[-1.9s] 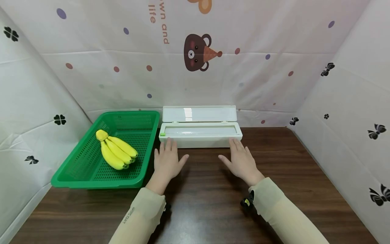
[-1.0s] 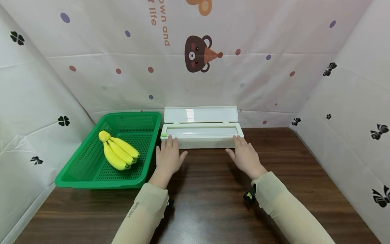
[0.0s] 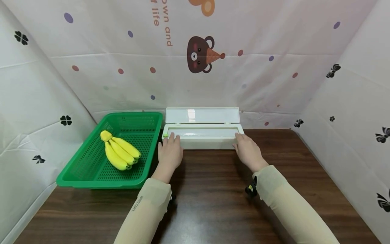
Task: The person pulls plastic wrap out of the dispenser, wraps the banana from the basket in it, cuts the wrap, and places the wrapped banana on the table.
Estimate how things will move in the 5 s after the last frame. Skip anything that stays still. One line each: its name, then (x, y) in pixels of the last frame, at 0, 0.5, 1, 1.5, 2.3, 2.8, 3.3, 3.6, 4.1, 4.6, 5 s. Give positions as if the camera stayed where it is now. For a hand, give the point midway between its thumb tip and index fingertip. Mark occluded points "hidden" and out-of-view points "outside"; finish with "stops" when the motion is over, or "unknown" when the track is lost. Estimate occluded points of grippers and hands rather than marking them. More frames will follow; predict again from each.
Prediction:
left hand: (181, 142) (181, 139) (182, 138) (180, 137) (179, 134) (177, 135) (178, 136) (177, 137) (177, 132) stops
right hand: (236, 140) (238, 137) (239, 137) (239, 137) (237, 136) (238, 137) (239, 135) (239, 134) stops

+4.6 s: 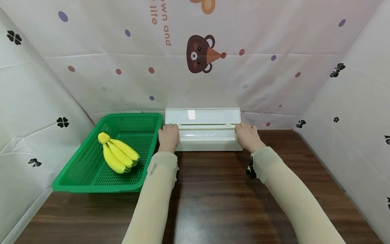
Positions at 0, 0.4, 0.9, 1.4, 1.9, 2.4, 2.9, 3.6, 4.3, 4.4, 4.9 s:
left hand: (176, 132) (176, 132) (175, 132) (175, 131) (174, 129) (174, 127) (173, 126) (172, 126) (171, 124) stops
right hand: (240, 133) (240, 133) (239, 131) (239, 129) (240, 128) (239, 127) (240, 128) (241, 125) (242, 121) stops

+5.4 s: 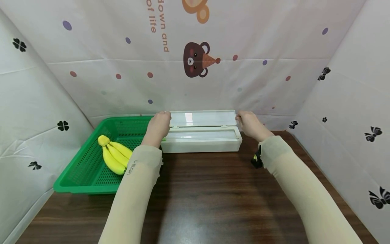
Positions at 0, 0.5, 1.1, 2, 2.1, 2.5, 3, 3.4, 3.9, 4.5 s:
left hand: (168, 121) (168, 120) (167, 117) (166, 113) (166, 113) (165, 112) (165, 110) (165, 109) (165, 108) (164, 114)
right hand: (238, 119) (239, 117) (240, 115) (242, 111) (242, 111) (242, 109) (243, 106) (244, 105) (245, 104) (248, 110)

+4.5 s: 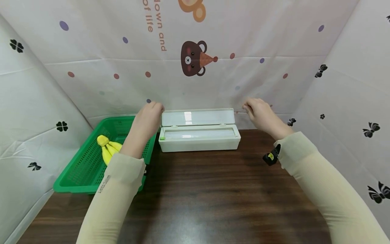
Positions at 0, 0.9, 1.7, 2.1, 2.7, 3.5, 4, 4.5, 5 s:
clear plastic wrap: (201, 121) (201, 123) (202, 125) (202, 126) (202, 129) (203, 133) (203, 135) stops
left hand: (162, 113) (160, 118) (160, 121) (159, 124) (158, 130) (157, 139) (157, 142) (157, 144) (157, 147)
right hand: (246, 108) (247, 111) (249, 114) (251, 117) (252, 121) (254, 130) (255, 132) (256, 133) (258, 138)

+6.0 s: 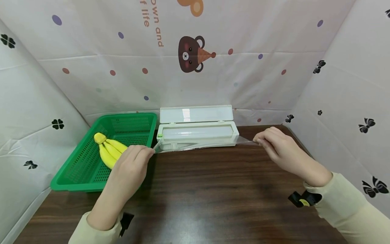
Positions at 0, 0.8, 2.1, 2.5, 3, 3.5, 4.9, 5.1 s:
clear plastic wrap: (202, 140) (202, 146) (201, 160) (201, 164) (201, 166) (201, 167) (201, 169) (201, 171)
left hand: (152, 155) (151, 166) (150, 190) (152, 197) (153, 202) (153, 204) (148, 209) (148, 211)
right hand: (258, 142) (262, 155) (259, 182) (257, 190) (255, 195) (256, 196) (261, 199) (261, 202)

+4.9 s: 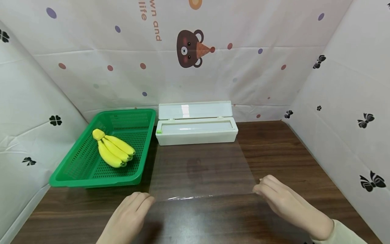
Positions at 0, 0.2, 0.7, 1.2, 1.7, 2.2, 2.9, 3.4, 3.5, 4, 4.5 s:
clear plastic wrap: (200, 165) (200, 167) (200, 169) (200, 171) stops
left hand: (147, 205) (148, 207) (150, 209) (152, 213) (153, 216) (155, 217) (157, 218) (157, 218) stops
right hand: (260, 195) (259, 197) (260, 202) (256, 207) (254, 209) (253, 209) (251, 209) stops

